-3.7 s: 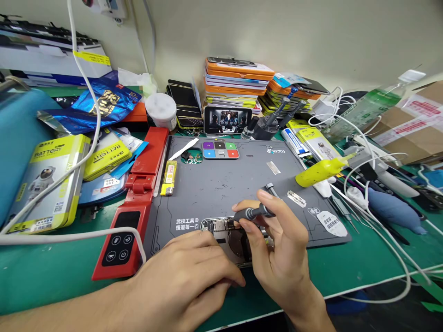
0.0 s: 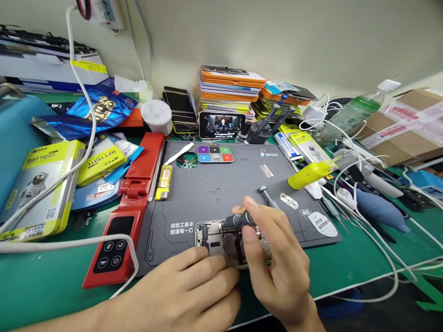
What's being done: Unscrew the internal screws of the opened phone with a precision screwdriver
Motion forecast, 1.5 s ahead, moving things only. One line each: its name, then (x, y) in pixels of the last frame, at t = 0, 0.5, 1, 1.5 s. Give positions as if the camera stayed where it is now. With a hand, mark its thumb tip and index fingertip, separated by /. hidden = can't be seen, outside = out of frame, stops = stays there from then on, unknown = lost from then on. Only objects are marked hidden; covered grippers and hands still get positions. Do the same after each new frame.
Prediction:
dark gray precision screwdriver: (239, 220) (258, 231) (291, 198) (282, 191)
opened phone with exposed internals: (229, 244) (232, 247) (238, 246) (243, 257)
left hand: (232, 298)/(242, 292) (237, 296)/(245, 279) (211, 263)/(232, 236) (213, 277)/(236, 249)
right hand: (251, 234)/(249, 203) (253, 235)/(266, 216) (292, 198)/(293, 168) (274, 198)/(272, 201)

